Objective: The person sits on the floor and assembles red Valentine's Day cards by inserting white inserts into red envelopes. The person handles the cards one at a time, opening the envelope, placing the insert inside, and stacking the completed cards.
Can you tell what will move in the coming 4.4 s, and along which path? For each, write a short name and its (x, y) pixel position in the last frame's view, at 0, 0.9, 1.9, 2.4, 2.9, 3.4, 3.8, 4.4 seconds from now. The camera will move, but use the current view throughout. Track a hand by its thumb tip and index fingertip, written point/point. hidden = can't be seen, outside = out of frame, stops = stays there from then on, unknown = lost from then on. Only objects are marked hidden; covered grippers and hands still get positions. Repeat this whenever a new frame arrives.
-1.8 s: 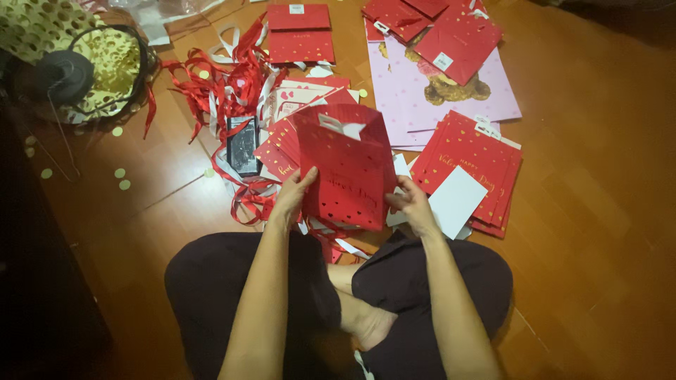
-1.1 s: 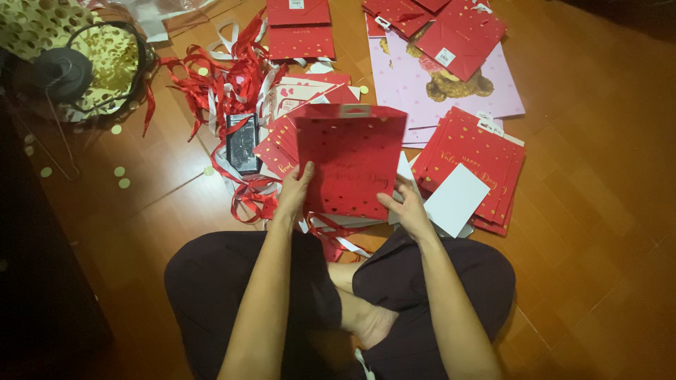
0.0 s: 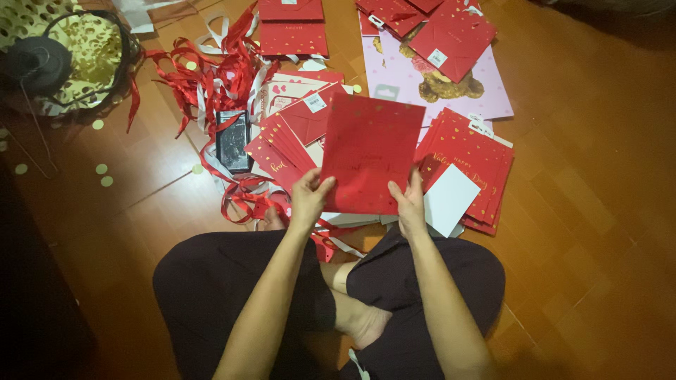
red Valentine's gift bag with gold hearts: (371, 155) (451, 174) stops
cream 'Packed with Love' gift bag: (315, 121) (348, 124) (351, 134) (366, 170) (364, 173) (352, 153) (348, 143) (350, 145)
left hand: (333, 178)/(331, 169) (347, 180)/(349, 165) (334, 173)/(338, 168) (355, 208)/(355, 208) (358, 213)/(361, 213) (327, 177)/(331, 171) (328, 172)/(327, 166) (366, 194)/(372, 168)
right hand: (392, 183)/(407, 163) (353, 215)/(351, 181) (345, 201)/(350, 177) (347, 227)/(352, 220) (337, 214)/(341, 198) (332, 228)/(330, 211) (403, 201)/(408, 181) (401, 205)/(398, 183)

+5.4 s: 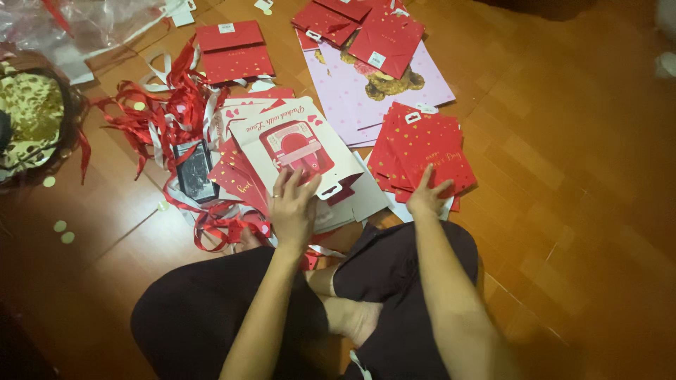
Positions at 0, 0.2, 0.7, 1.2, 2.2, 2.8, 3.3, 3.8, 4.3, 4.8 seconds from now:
cream 'Packed with Love' gift bag: (297, 151) (297, 142) (299, 181) (279, 169) (299, 179) (302, 192) (302, 194) (300, 193) (303, 178) (324, 162)
white and grey cardboard insert: (428, 206) (430, 206) (405, 159) (289, 183) hidden hidden hidden hidden hidden hidden
left hand: (312, 194)/(317, 176) (307, 191)/(311, 171) (289, 183)/(290, 172) (281, 193)/(278, 190) (266, 200)/(279, 180) (257, 201)/(269, 177) (255, 200)/(263, 172) (259, 194)/(260, 170) (265, 173)/(251, 147) (298, 177)/(278, 138)
right hand: (410, 203)/(436, 164) (423, 205)/(436, 165) (439, 186)/(434, 161) (313, 209)/(318, 177) (322, 203)/(322, 202) (285, 200)/(282, 196) (305, 196)/(300, 189) (278, 206)/(273, 196) (334, 220)/(381, 158) (342, 172)/(350, 151)

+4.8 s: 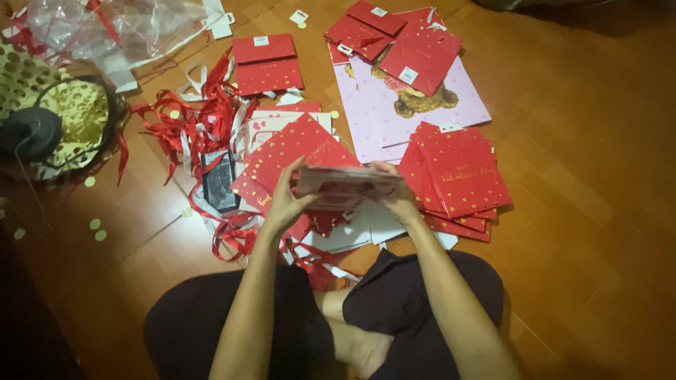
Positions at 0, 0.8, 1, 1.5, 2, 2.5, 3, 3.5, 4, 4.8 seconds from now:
cream 'Packed with Love' gift bag: (346, 185) (340, 166) (354, 168) (444, 168) (437, 177) stops
red Valentine's gift bag with gold hearts: (303, 150) (303, 150) (303, 150) (303, 150) (306, 164) (328, 174) (337, 200) (337, 220) (347, 178) (329, 179)
left hand: (320, 198)/(303, 158) (315, 192)/(299, 186) (319, 194)/(306, 177) (331, 212)/(325, 194) (322, 197)/(319, 191) (328, 206)/(329, 203) (326, 233)/(331, 226) (311, 216)/(309, 210) (341, 241)/(330, 217) (312, 204)/(305, 196)
right hand: (366, 193)/(375, 172) (367, 191)/(374, 172) (390, 185)/(398, 165) (452, 185)/(471, 167) (351, 217)/(351, 198) (350, 220)/(349, 213) (340, 214)/(344, 207) (317, 236)/(321, 230) (340, 187)/(343, 176) (338, 238)/(326, 229)

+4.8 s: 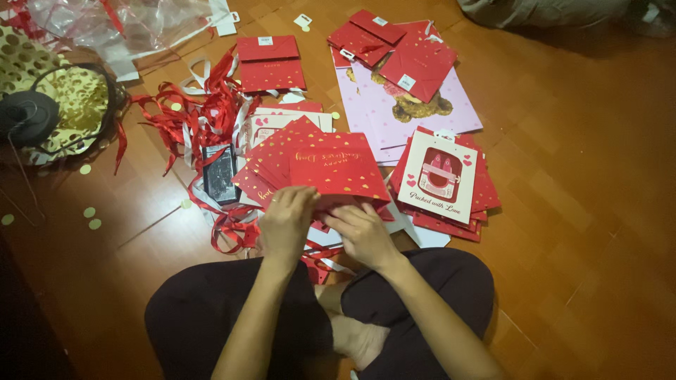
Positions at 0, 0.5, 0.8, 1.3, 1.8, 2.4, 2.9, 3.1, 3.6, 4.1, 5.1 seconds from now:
red Valentine's gift bag with gold hearts: (336, 171) (328, 190) (325, 189) (319, 196) (312, 192) (322, 243) stops
white and grey cardboard insert: hidden hidden hidden (392, 183) (427, 172) (369, 205) (348, 211) (348, 212) (345, 218) (342, 218) (333, 206)
white and grey cardboard insert: hidden hidden hidden hidden hidden hidden hidden hidden hidden (326, 214) (389, 196)
left hand: (318, 195)/(311, 187) (298, 188)/(295, 183) (294, 191)/(289, 185) (280, 187)/(276, 182) (291, 191)/(290, 186) (337, 222)/(343, 214) (343, 225)/(335, 190) (345, 226)/(337, 193) (342, 221)/(338, 192) (342, 224)/(335, 190) (315, 203)/(317, 199)
right hand: (341, 230)/(329, 221) (380, 203)/(384, 187) (382, 204)/(388, 187) (401, 196)/(403, 191) (435, 190)/(434, 188) (392, 202)/(387, 185) (330, 242)/(361, 189) (330, 242)/(362, 188) (342, 248)/(362, 187) (342, 249)/(362, 187) (383, 208)/(416, 176)

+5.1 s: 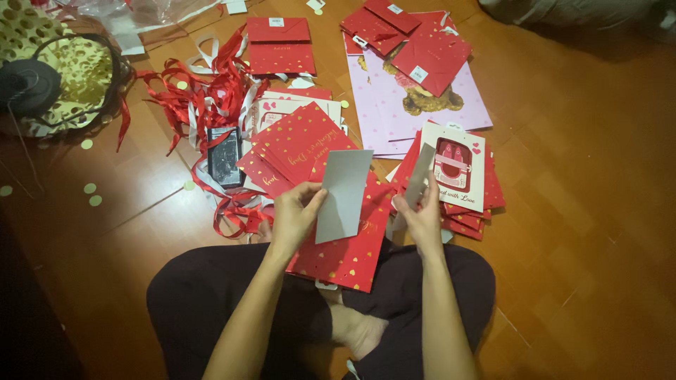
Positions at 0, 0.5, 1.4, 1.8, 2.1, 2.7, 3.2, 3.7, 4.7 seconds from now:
red Valentine's gift bag with gold hearts: (341, 241) (341, 241) (341, 241) (341, 241) (341, 241) (341, 241) (341, 241) (341, 241) (353, 187)
white and grey cardboard insert: (343, 195) (365, 192) (363, 216) (351, 213) (351, 212) (349, 214) (335, 197) (401, 197) (362, 249)
white and grey cardboard insert: (413, 190) (426, 236) (426, 236) (426, 236) (426, 236) (426, 236) (426, 236) hidden hidden
white and grey cardboard insert: hidden hidden hidden hidden hidden (352, 216) (392, 202) (401, 190) (401, 190)
left hand: (325, 191)/(327, 188) (327, 219)/(325, 184) (348, 220)/(353, 192) (340, 212)/(343, 193) (345, 217)/(346, 194) (340, 213)/(341, 191) (314, 196)/(317, 183) (306, 230)/(318, 191) (348, 194)/(345, 180)
right hand: (395, 201)/(429, 170) (379, 203)/(381, 204) (383, 213)/(381, 197) (350, 230)/(364, 192) (336, 244)/(358, 192) (354, 242)/(356, 197) (368, 218)/(412, 185) (406, 208)/(402, 201) (376, 248)/(382, 232)

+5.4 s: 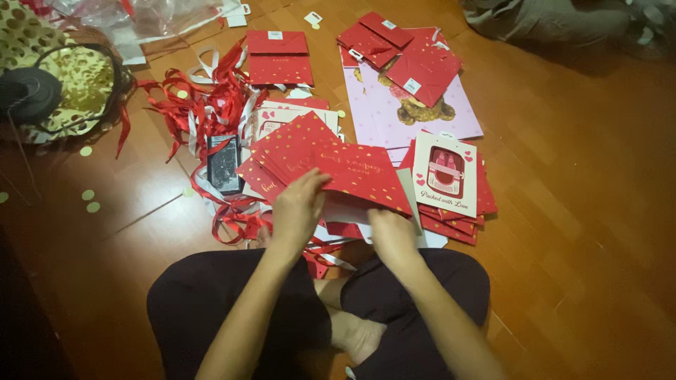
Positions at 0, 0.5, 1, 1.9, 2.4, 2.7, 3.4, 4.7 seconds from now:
red Valentine's gift bag with gold hearts: (357, 188) (346, 190) (344, 196) (343, 195) (346, 200) (337, 187) (362, 177) (346, 168)
left hand: (325, 189)/(327, 175) (307, 181)/(308, 170) (316, 189)/(317, 178) (314, 189)/(314, 177) (321, 181)/(313, 167) (313, 172)/(303, 154) (326, 200)/(316, 152) (300, 172)/(305, 167)
right hand: (379, 227)/(376, 219) (341, 176)/(342, 172) (332, 187)/(329, 187) (334, 191)/(338, 183) (318, 206)/(315, 193) (397, 225)/(405, 186) (379, 188)/(381, 167) (382, 184)/(378, 178)

